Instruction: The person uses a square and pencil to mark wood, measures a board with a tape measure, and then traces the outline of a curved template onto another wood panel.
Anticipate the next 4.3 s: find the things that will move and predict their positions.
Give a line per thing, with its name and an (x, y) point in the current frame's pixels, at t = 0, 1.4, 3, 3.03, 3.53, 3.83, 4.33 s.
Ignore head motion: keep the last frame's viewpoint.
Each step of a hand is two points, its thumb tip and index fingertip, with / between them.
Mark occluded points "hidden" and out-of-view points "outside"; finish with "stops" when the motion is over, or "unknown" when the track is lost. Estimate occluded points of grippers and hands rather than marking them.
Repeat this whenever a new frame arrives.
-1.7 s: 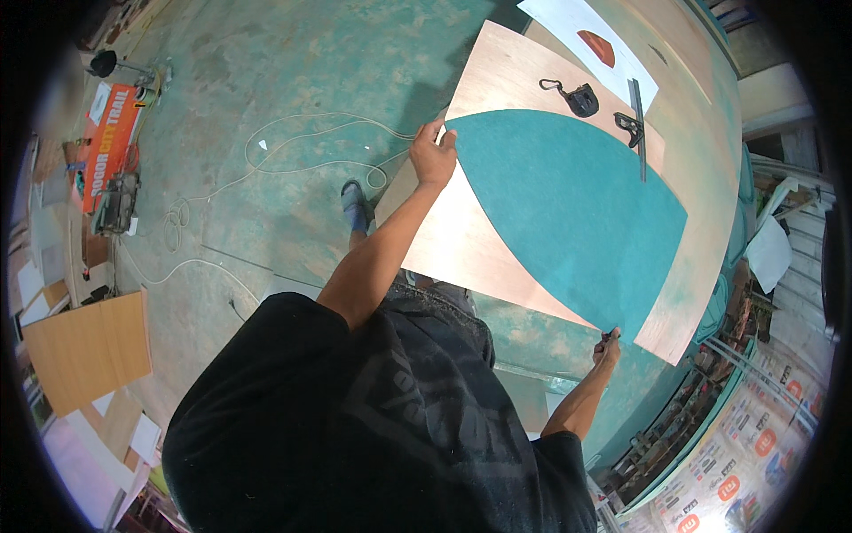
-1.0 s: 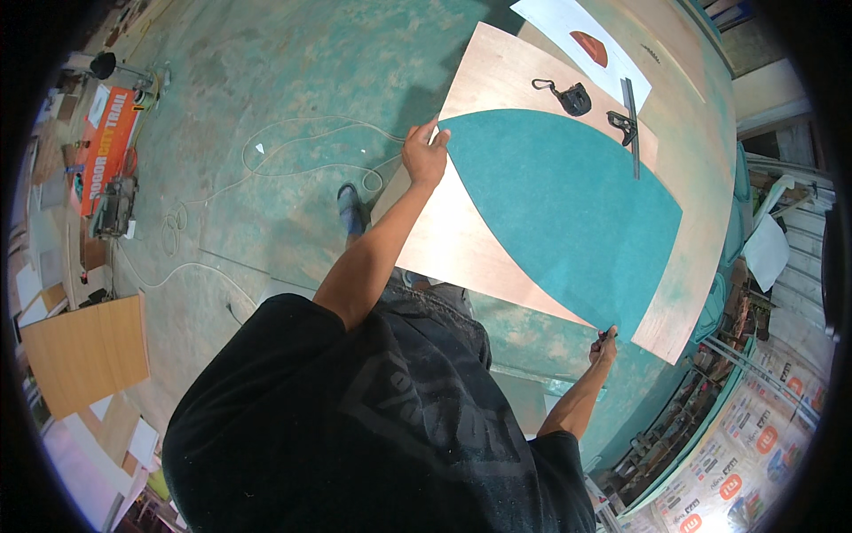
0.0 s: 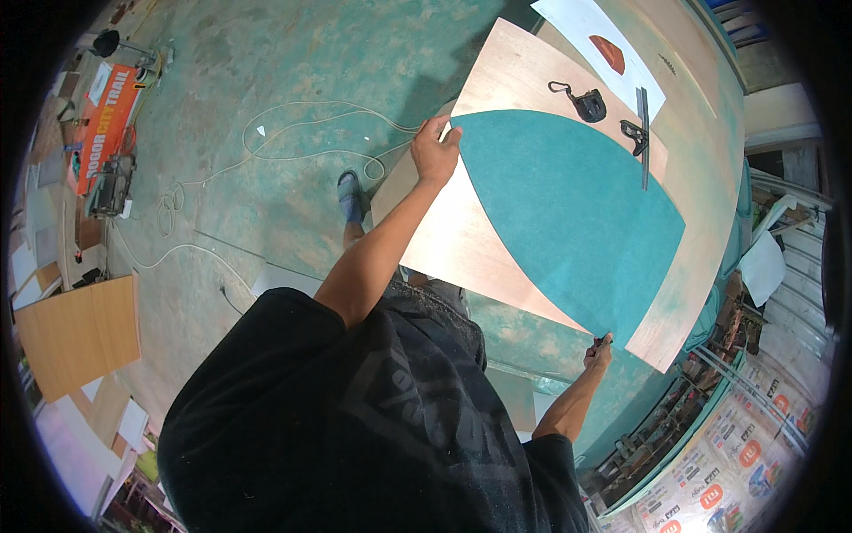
teal curved template: (575, 213) (586, 252) (596, 256) (596, 255) (592, 254) (580, 246) (565, 212)
dark pencil: (596, 345) (604, 366) hidden hidden hidden hidden (587, 338)
left hand: (460, 130)/(449, 118) (466, 141)/(453, 135) (464, 136)/(454, 123) (464, 137)/(454, 124) (463, 136)/(452, 126) (462, 137)/(452, 128) (432, 117)/(423, 119)
right hand: (612, 332)/(598, 337) (620, 355)/(608, 357) (615, 350)/(616, 355) (615, 349)/(615, 355) (605, 350)/(614, 357) (604, 345)/(611, 353) (602, 337)/(589, 336)

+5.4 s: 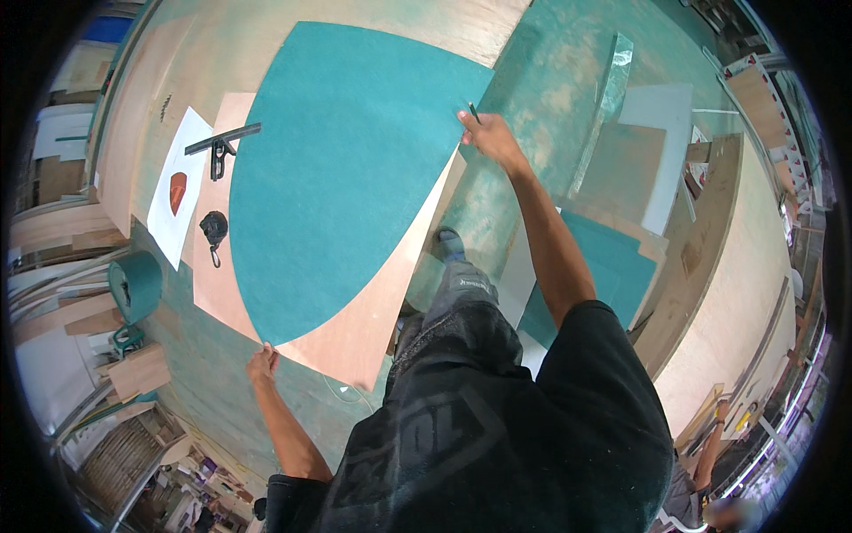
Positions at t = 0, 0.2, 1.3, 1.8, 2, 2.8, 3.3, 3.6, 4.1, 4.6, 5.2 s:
teal curved template: (343, 163) (343, 161) (326, 184) stops
dark pencil: (474, 113) (475, 113) (489, 130) (512, 361) (499, 400) hidden hidden (417, 435) (427, 420) (437, 424) (431, 428)
left hand: (265, 342)/(268, 346) (265, 341)/(268, 345) (271, 335)/(271, 342) (278, 317)/(279, 326) (271, 319)/(262, 324) (266, 239)/(254, 230) (283, 237)/(264, 226) (283, 248)/(269, 234) (283, 259)/(271, 242) stops
right hand: (460, 113)/(471, 141) (460, 113)/(470, 141) (473, 122)/(476, 141) (501, 358)/(507, 365) (495, 393)/(492, 399) (492, 401)/(485, 401) (404, 418)/(404, 415) (423, 431)/(417, 431) (426, 417)/(424, 415) (439, 419)/(442, 412) (428, 430)/(428, 426)

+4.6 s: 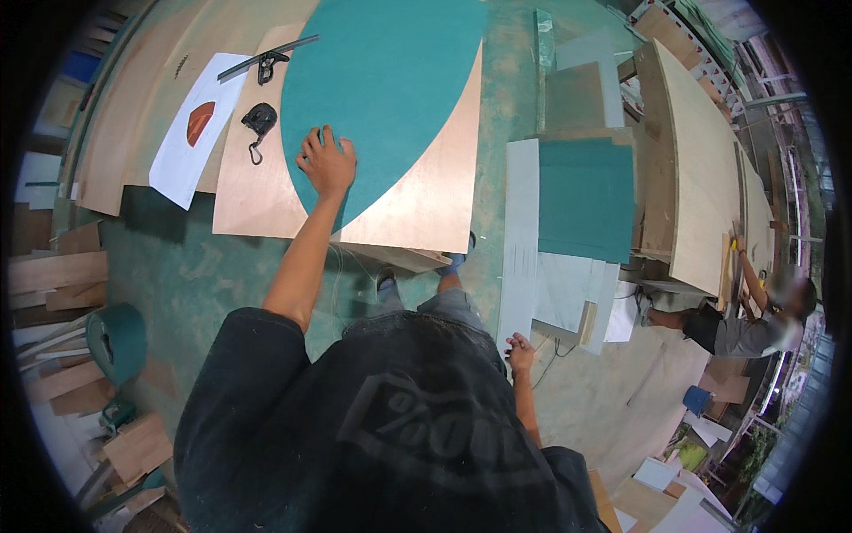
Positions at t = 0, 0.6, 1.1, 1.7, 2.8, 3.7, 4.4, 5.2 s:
dark pencil: (511, 349) (507, 357) (503, 364) (496, 366) (494, 362) (495, 360) (499, 362) hidden
right hand: (513, 341)/(512, 334) (500, 371)/(498, 367) (507, 355)/(506, 349) (500, 359)/(498, 353) stops

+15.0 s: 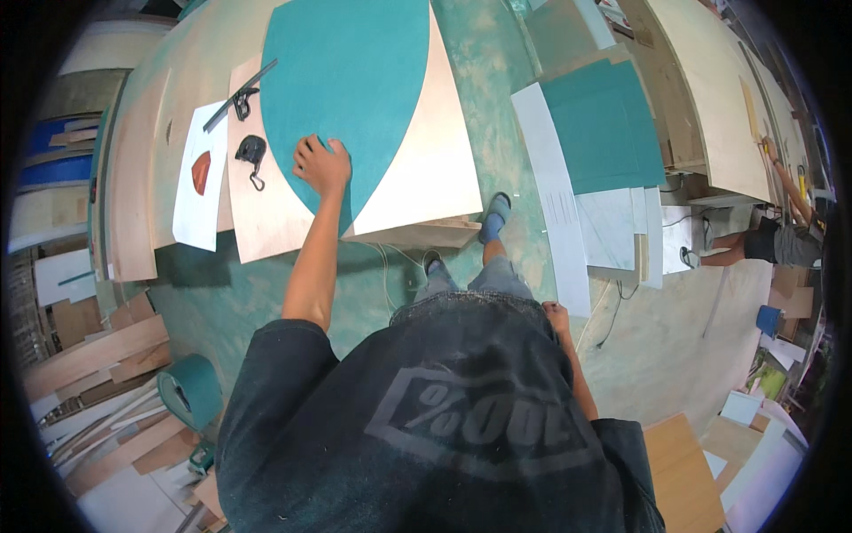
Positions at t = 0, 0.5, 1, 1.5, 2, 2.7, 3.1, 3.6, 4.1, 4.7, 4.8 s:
dark pencil: hidden (549, 305) (565, 221) (560, 210) (551, 122) (363, 226) (360, 228) (362, 233) (367, 224) (361, 229) (361, 227)
right hand: (545, 302)/(543, 304) (541, 302)/(542, 310) (563, 213)/(561, 218) (554, 201)/(553, 203) (547, 116)/(542, 125) (361, 231)/(356, 227) (357, 232)/(353, 227) (357, 237)/(352, 232) (367, 229)/(359, 225) (362, 233)/(357, 226) (361, 232)/(355, 225)

